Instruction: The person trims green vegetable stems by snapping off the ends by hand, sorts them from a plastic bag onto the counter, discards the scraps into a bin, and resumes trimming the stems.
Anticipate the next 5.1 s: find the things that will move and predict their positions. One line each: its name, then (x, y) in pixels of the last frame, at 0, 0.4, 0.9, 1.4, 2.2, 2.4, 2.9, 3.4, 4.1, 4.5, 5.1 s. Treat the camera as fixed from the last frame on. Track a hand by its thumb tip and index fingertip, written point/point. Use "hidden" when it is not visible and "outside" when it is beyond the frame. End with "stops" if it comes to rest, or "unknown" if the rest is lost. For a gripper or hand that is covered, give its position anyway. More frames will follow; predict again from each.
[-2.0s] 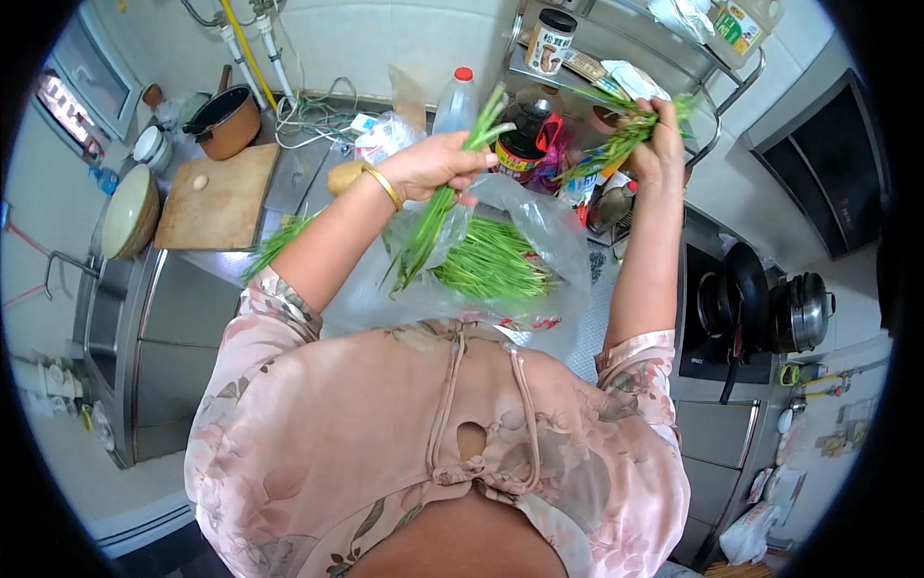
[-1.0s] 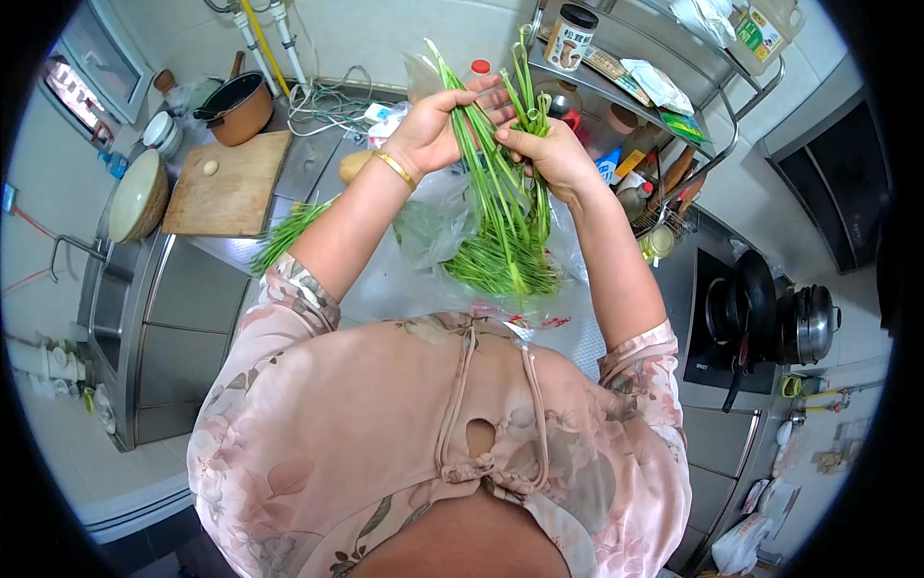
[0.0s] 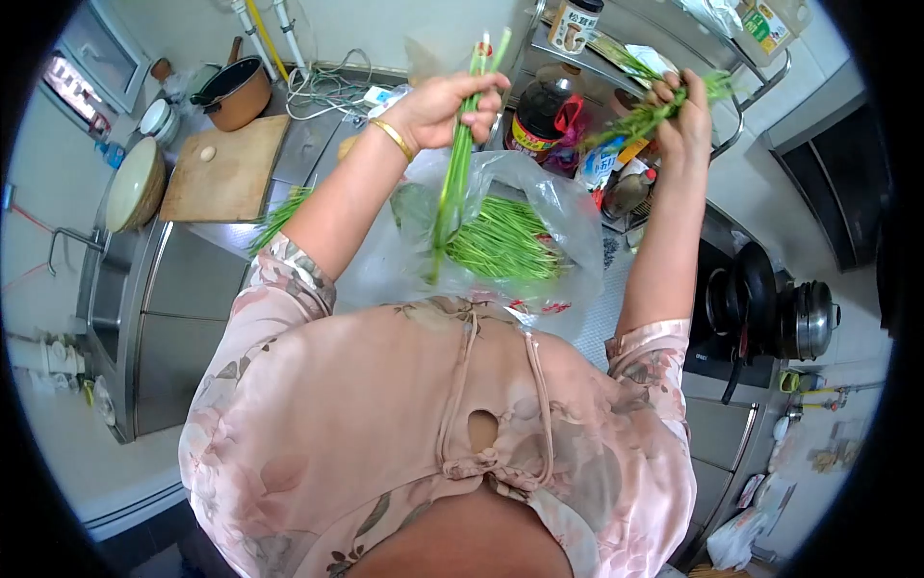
bunch of green chives: (461, 152) (472, 132) (464, 130) (458, 117) (474, 107) (471, 103) (452, 81) (468, 91) (485, 104) (482, 106) (448, 86)
bundle of wilted chive trimmings: (650, 116) (570, 135) (529, 144) (552, 132) (508, 137) (517, 129) (644, 149) (548, 123) (548, 138) (541, 131) (594, 154)
left hand: (492, 79)/(507, 88) (469, 48)/(488, 55) (463, 57)/(476, 60) (472, 60)/(479, 67) (457, 43)/(465, 42) (455, 47)/(463, 45) (424, 21)/(438, 22) (448, 24)/(461, 25) (463, 26)/(478, 30) (463, 28)/(480, 32) (423, 7)/(436, 4)
right hand: (681, 68)/(676, 75) (540, 152)/(542, 150) (506, 154)/(503, 158) (533, 131)/(531, 138) (483, 143)/(484, 143) (496, 133)/(496, 133) (628, 139)/(622, 134) (530, 125)/(528, 129) (532, 127)/(513, 135) (517, 131)/(513, 141) (577, 148)/(564, 147)

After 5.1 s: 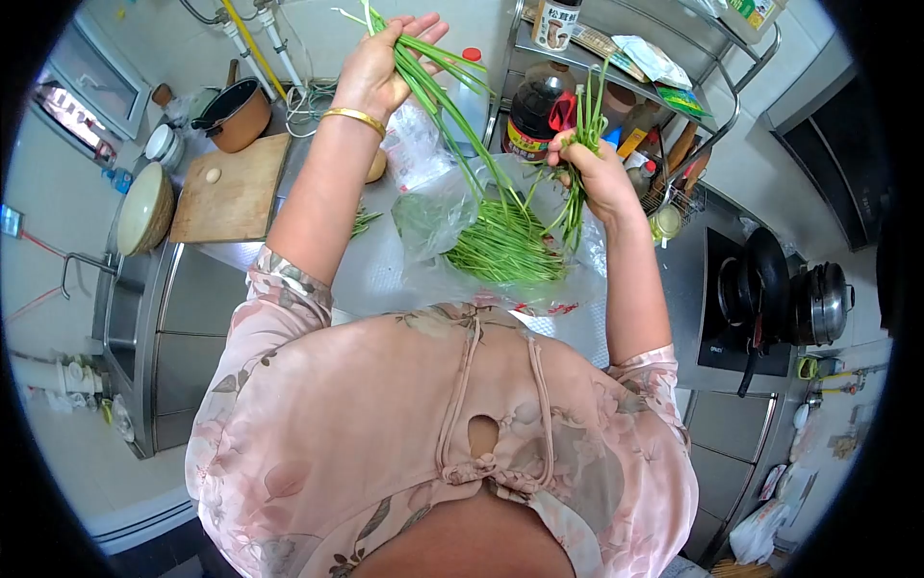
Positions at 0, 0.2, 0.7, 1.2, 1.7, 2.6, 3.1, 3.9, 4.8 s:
bunch of green chives: (430, 95) (431, 92) (428, 96) (420, 83) (437, 94) (422, 99) (420, 97) (439, 102) (420, 120)
bundle of wilted chive trimmings: (582, 150) (564, 151) (523, 159) (575, 145) (518, 126) (541, 170) (579, 155) (510, 127) (515, 124)
left hand: (396, 20)/(411, 16) (394, 21)/(408, 17) (390, 24)/(403, 18) (378, 21)/(392, 16) (401, 19)/(421, 18) (395, 27)/(409, 23) (388, 26)/(404, 24) (421, 31)/(444, 30) (439, 67)/(443, 77)
right hand: (563, 146)/(551, 146) (533, 156)/(528, 158) (501, 178)/(502, 178) (558, 132)/(554, 134) (483, 125)/(482, 131) (521, 168)/(519, 169) (555, 149)/(551, 146) (471, 129)/(476, 133) (488, 130)/(482, 125)

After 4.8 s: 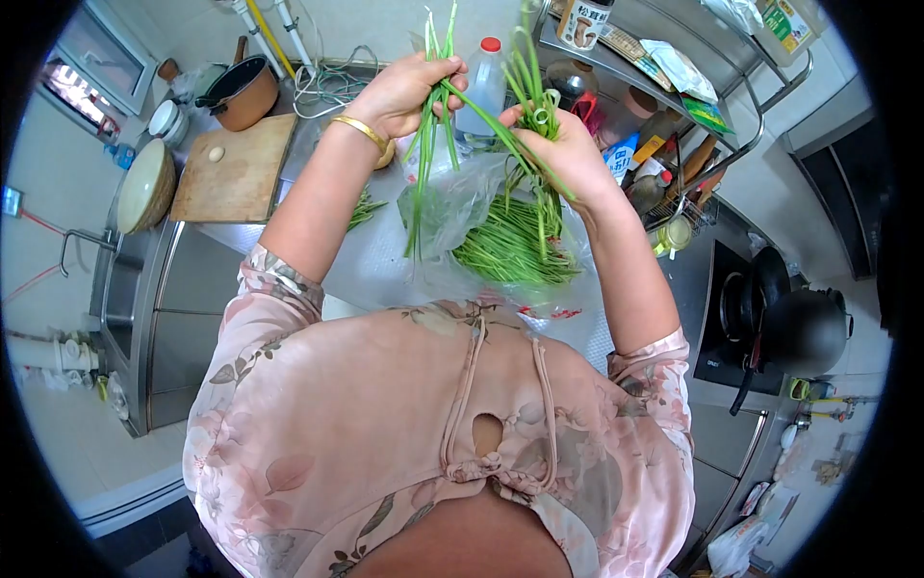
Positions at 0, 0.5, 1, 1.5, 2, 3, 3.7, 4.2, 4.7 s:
bunch of green chives: (436, 116) (434, 122) (425, 130) (418, 130) (420, 129) (409, 114) (390, 105) (357, 121) (273, 165)
bundle of wilted chive trimmings: (539, 130) (547, 149) (532, 161) (533, 169) (518, 162) (508, 167) (449, 207) (468, 166) (521, 155)
left hand: (459, 60)/(464, 71) (451, 64)/(457, 75) (446, 68)/(453, 79) (435, 66)/(444, 77) (445, 70)/(452, 81) (409, 55)/(413, 62) (370, 51)/(373, 59) (320, 69)/(323, 75) (278, 130)/(282, 141)
right hand: (509, 133)/(503, 127) (522, 133)/(509, 147) (517, 140)/(512, 155) (518, 152)/(484, 161) (497, 145)/(477, 155) (492, 159)/(486, 157) (431, 206)/(427, 214) (457, 152)/(454, 157) (514, 148)/(514, 154)

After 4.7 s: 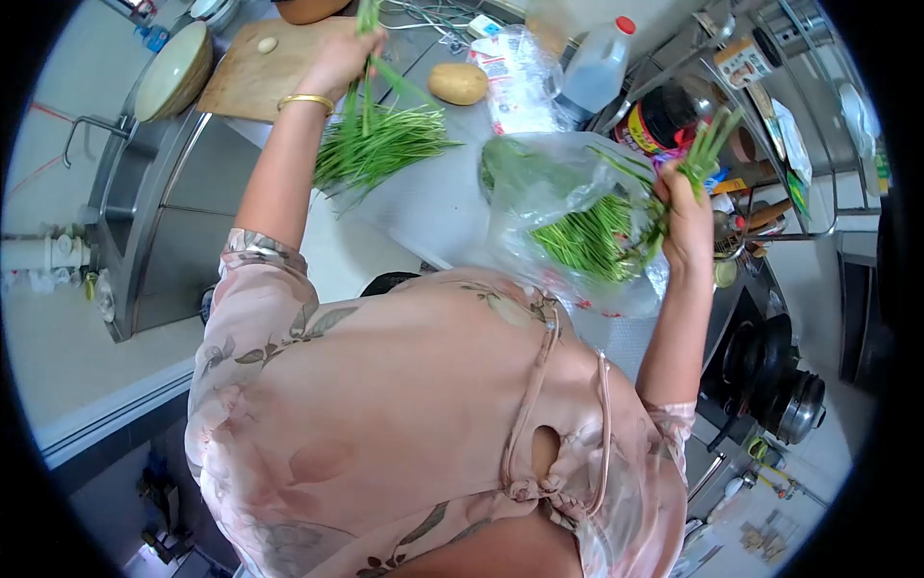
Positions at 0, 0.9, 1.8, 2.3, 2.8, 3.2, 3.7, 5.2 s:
bunch of green chives: (364, 72) (349, 114) (307, 103) (363, 145) hidden hidden hidden hidden
bundle of wilted chive trimmings: (681, 182) (459, 189) (424, 215) (468, 272) (318, 261) (215, 288) (219, 309) (219, 309)
left hand: (383, 33)/(383, 47) (354, 70)/(351, 69) (316, 69)/(313, 63) (374, 151)/(368, 114) (255, 377)/(249, 368) (240, 429)/(242, 430) (240, 425)/(243, 427) (130, 340)/(122, 338)
right hand: (669, 167)/(664, 170) (390, 217)/(395, 200) (385, 210)/(387, 216) (433, 279)/(430, 278) (231, 308)/(233, 307) (161, 323)/(164, 323) (152, 320)/(159, 316) (97, 314)/(107, 326)

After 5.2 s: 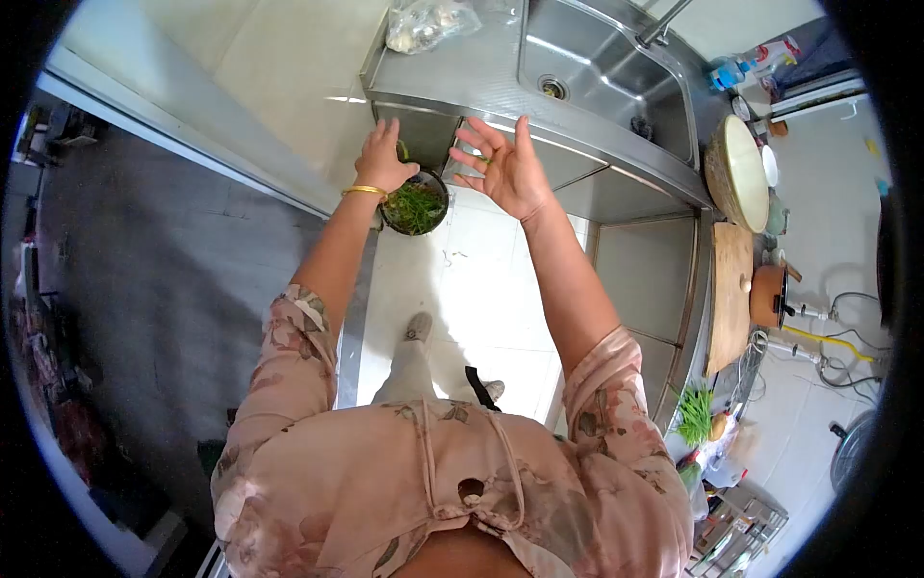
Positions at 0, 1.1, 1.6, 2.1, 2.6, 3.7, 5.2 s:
small bunch of green chives: hidden hidden hidden hidden hidden (690, 557) (711, 543)
left hand: (412, 157)/(398, 124) (420, 145)/(409, 128) (469, 223)/(456, 185) (643, 463)/(646, 444) (674, 524)/(677, 517) (685, 561)/(686, 559) (735, 539)/(733, 538)
right hand: (526, 118)/(469, 123) (592, 245)/(559, 244) (602, 451)/(591, 446) (618, 543)/(616, 538) (653, 542)/(656, 538) (687, 566)/(685, 566) (703, 552)/(704, 550)

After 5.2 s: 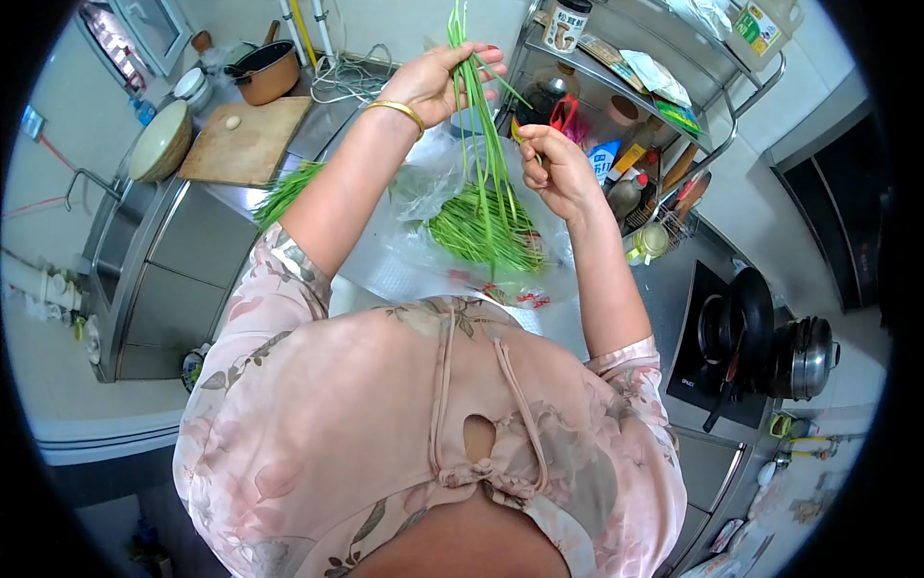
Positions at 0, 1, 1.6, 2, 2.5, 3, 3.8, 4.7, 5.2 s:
small bunch of green chives: (481, 127) (485, 113) (493, 108) (494, 103) (495, 91) (498, 90) (503, 76) (492, 98) (484, 101)
few yellowed chive scraps: (520, 137) (528, 142) (524, 137) (527, 132) (528, 161) (526, 152) (507, 135) (530, 165) (520, 145)
left hand: (470, 44)/(484, 48) (476, 41)/(485, 47) (484, 34)/(495, 40) (480, 37)/(491, 43) (484, 28)/(494, 34) (484, 34)/(493, 38) (490, 34)/(497, 37) (470, 25)/(485, 28) (457, 23)/(471, 25)
right hand: (534, 139)/(524, 138) (532, 140)/(528, 140) (506, 133)/(506, 132) (534, 120)/(533, 123) (508, 156)/(505, 155) (538, 135)/(535, 134) (497, 133)/(505, 126) (526, 130)/(517, 138) (520, 135)/(520, 144)

